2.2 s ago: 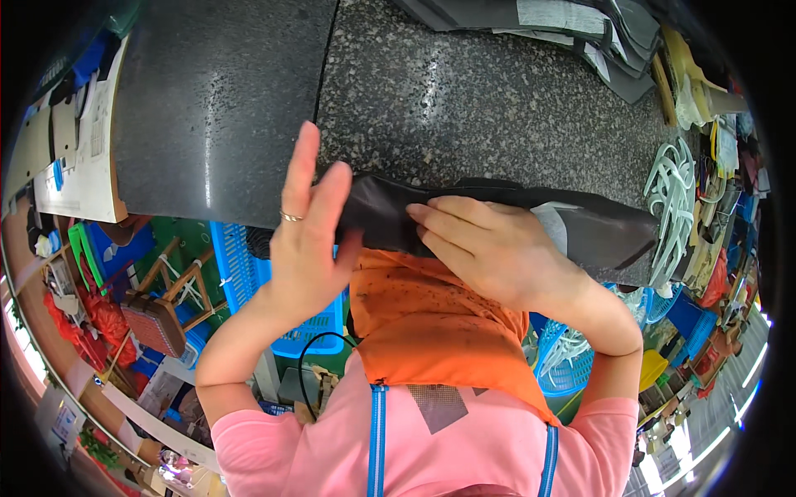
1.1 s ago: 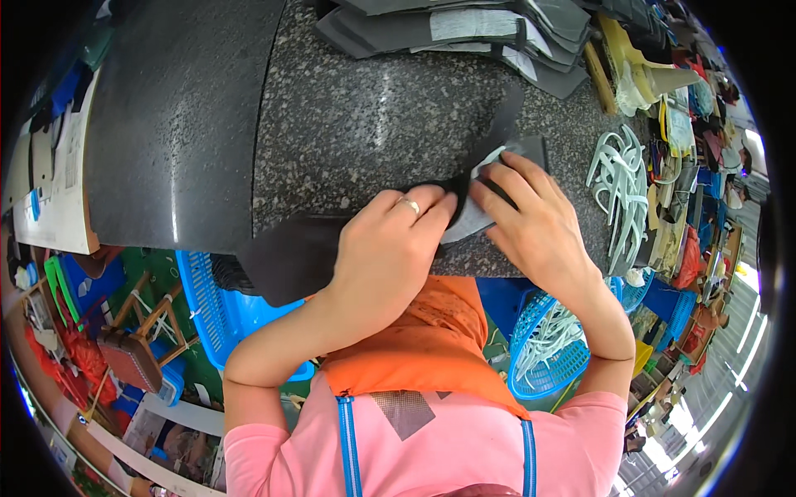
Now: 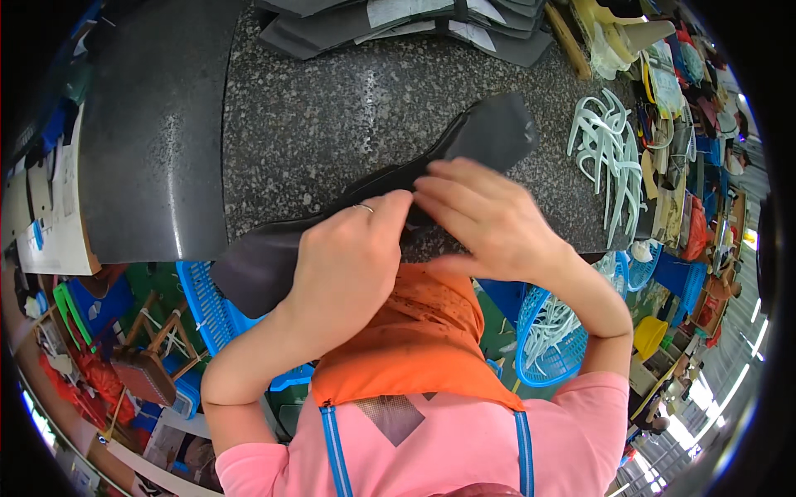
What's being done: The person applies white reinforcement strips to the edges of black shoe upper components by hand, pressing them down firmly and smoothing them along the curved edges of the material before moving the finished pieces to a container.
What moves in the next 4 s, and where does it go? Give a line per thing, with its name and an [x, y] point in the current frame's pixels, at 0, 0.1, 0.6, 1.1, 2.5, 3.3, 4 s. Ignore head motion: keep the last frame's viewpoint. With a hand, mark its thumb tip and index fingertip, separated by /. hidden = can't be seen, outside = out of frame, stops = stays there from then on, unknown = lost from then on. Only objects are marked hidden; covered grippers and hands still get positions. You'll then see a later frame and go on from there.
black shoe upper: [392, 189] [396, 194] [381, 195] [387, 189] [389, 147] [151, 154] [151, 154]
black shoe upper: [404, 10] [404, 10] [404, 10] [404, 10] [404, 10] outside [397, 156]
left hand: [385, 241]/[397, 207] [377, 232]/[380, 206] [374, 254]/[389, 225] [381, 225]/[381, 210] [336, 234]/[238, 148] [414, 28]/outside [425, 244]/[454, 189]
right hand: [451, 234]/[447, 167] [453, 215]/[454, 159] [412, 217]/[409, 209] [413, 209]/[403, 197] [432, 229]/[430, 205] [592, 123]/[583, 93] [575, 190]/[561, 176]

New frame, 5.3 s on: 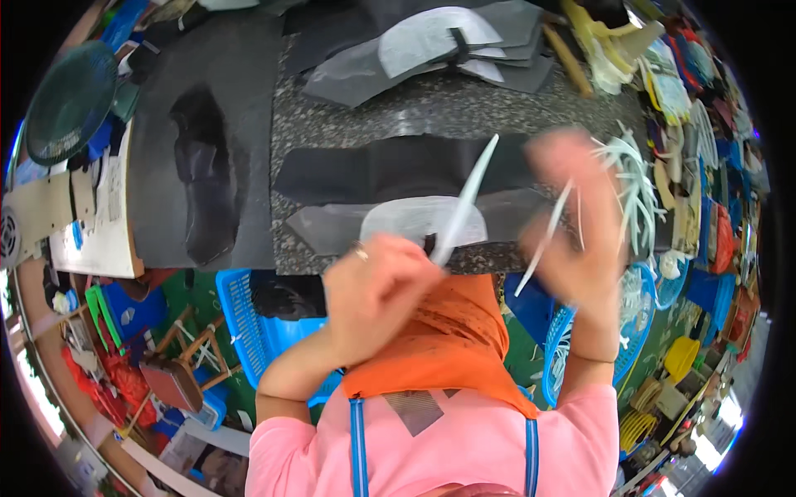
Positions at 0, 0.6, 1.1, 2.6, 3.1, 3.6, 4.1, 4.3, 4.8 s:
black shoe upper: [417, 193] [417, 193] [408, 199] [408, 230] [414, 210] [427, 212] [432, 203] [435, 200] [433, 210]
white reinforcement strip: [463, 209] [404, 218] [417, 215] hidden [486, 184] hidden hidden hidden hidden
white reinforcement strip: [545, 239] hidden hidden hidden [532, 257] stops
left hand: [429, 270]/[418, 276] [325, 221]/[297, 178] [429, 278]/[437, 228] [330, 257]/[329, 206] [407, 282]/[406, 221] [444, 232]/[461, 202] [459, 232]/[465, 217] [455, 228]/[471, 211] [427, 250]/[437, 230]
right hand: [531, 217]/[536, 157] [433, 227]/[450, 225] [458, 213]/[474, 210] [425, 270]/[410, 253] [423, 276]/[415, 252] [500, 230]/[492, 196] [507, 194]/[503, 172] [509, 200]/[508, 176] [487, 239]/[484, 196]

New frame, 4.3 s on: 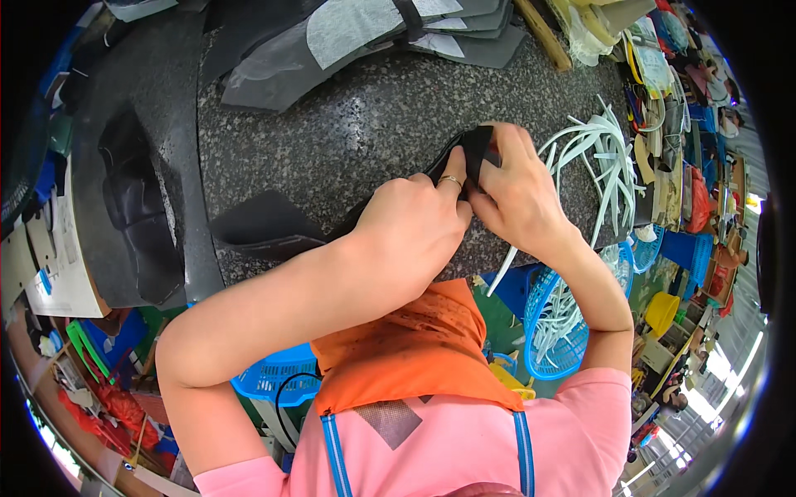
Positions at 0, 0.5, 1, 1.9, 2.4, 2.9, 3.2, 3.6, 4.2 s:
black shoe upper: [392, 205] [390, 219] [378, 225] [393, 225] [383, 217] [332, 202] [139, 218] stops
black shoe upper: [342, 34] [342, 34] [342, 34] [342, 34] [342, 34] [342, 34] [342, 34] [362, 200] [352, 223]
white reinforcement strip: [511, 255] [511, 255] [511, 255] [511, 255] [511, 255] [511, 255] [511, 255] [526, 213] [347, 247]
left hand: [418, 230]/[434, 209] [389, 261]/[398, 236] [379, 273]/[387, 243] [371, 261]/[394, 242] [362, 256]/[383, 235] [302, 268]/[280, 204] [263, 107]/[204, 45] [353, 259]/[387, 220] [289, 246]/[277, 246]
right hand: [478, 192]/[475, 165] [455, 238]/[448, 193] [417, 240]/[408, 231] [444, 246]/[430, 233] [425, 258]/[416, 224] [433, 281]/[400, 231] [497, 268]/[480, 243] [492, 236]/[485, 232] [387, 243]/[403, 235]

